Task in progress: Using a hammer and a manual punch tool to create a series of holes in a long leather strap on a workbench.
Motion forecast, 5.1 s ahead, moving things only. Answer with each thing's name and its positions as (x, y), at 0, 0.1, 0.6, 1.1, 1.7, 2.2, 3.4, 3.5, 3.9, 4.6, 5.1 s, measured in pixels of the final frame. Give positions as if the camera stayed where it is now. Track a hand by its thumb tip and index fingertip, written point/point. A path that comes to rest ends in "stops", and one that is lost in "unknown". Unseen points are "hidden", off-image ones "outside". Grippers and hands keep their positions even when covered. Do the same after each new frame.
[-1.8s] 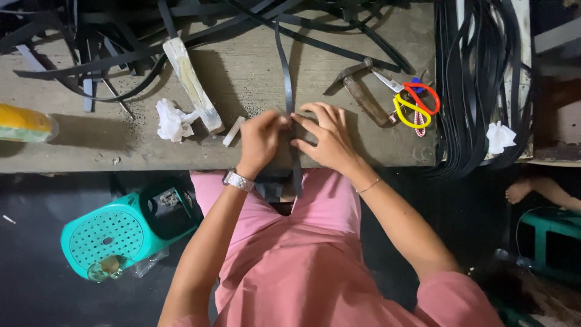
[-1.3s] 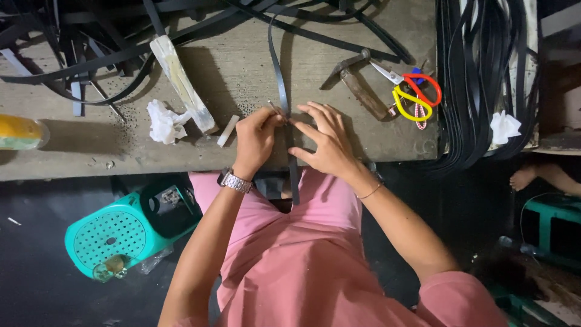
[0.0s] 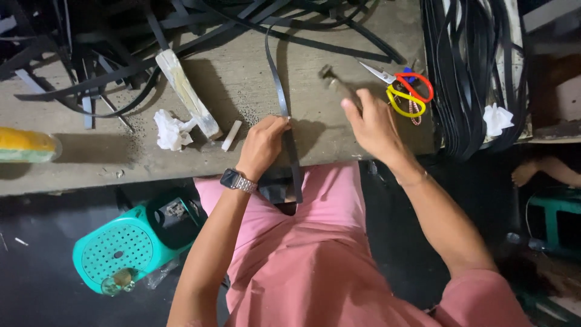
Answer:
wooden-handled hammer: (343, 91) (332, 109) (319, 127) (347, 92) (347, 92) (347, 92) (313, 120) (318, 119) (339, 86) (351, 85) (351, 85)
thin metal hole punch: (288, 120) (287, 118) (288, 120) (284, 116) (275, 110) (278, 111) (287, 119) (287, 118) (287, 114) (273, 109) (277, 109)
left hand: (282, 124)/(288, 127) (281, 124)/(286, 128) (281, 124)/(285, 131) (284, 121)/(287, 123) (278, 114)/(281, 119) (281, 114)/(283, 118) (283, 122)/(286, 126) (283, 122)/(286, 126) (283, 120)/(284, 124) (277, 114)/(280, 118) (280, 112)/(282, 116)
right hand: (345, 104)/(353, 97) (332, 124)/(340, 114) (326, 141)/(333, 128) (314, 117)/(315, 103) (291, 149)/(295, 127) (290, 150)/(295, 127) (330, 136)/(336, 134) (330, 133)/(339, 135) (332, 107)/(337, 92) (288, 147)/(290, 120) (285, 149)/(293, 124)

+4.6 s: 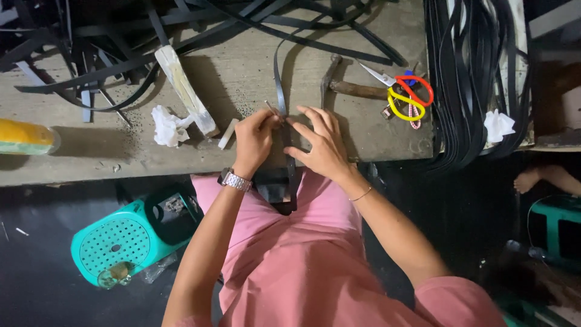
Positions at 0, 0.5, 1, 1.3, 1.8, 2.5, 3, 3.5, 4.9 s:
wooden-handled hammer: (350, 88) (350, 88) (348, 91) (347, 85) (342, 108) (350, 91) (350, 91) (350, 91) (325, 104)
thin metal hole punch: (272, 109) (276, 110) (285, 118) (286, 117) (287, 117) (286, 116) (261, 104) (274, 109) (285, 113)
right hand: (286, 148)/(289, 121) (283, 150)/(292, 125) (324, 114)/(329, 95) (345, 100)/(354, 97) (339, 135)/(342, 128) (315, 115)/(321, 93) (288, 141)/(289, 123) (288, 144)/(291, 126) (327, 122)/(332, 113)

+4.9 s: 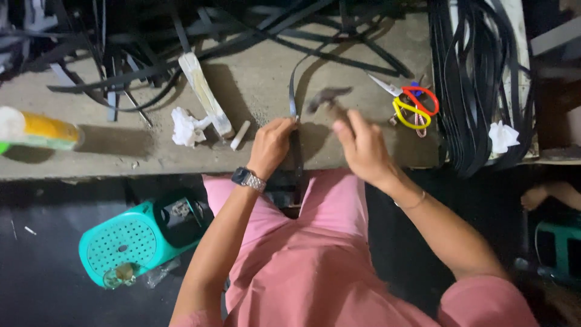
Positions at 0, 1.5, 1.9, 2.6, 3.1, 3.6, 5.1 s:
wooden-handled hammer: (335, 110) (357, 104) stops
thin metal hole punch: (296, 120) (303, 147) (250, 132) (252, 141) (282, 135) (263, 125) (323, 150)
long black leather strap: (291, 91) (308, 99) (307, 102) (324, 100) (347, 85) (337, 72) (319, 94)
left hand: (289, 128)/(294, 131) (299, 150)/(305, 148) (254, 132)/(261, 133) (261, 143)/(265, 142) (281, 140)/(282, 140) (263, 136)/(266, 137) (320, 155)/(319, 155)
right hand: (337, 127)/(341, 119) (304, 162)/(306, 141) (311, 159)/(314, 136) (300, 170)/(303, 151) (334, 163)/(322, 143) (337, 107)/(326, 118) (322, 155)/(320, 129)

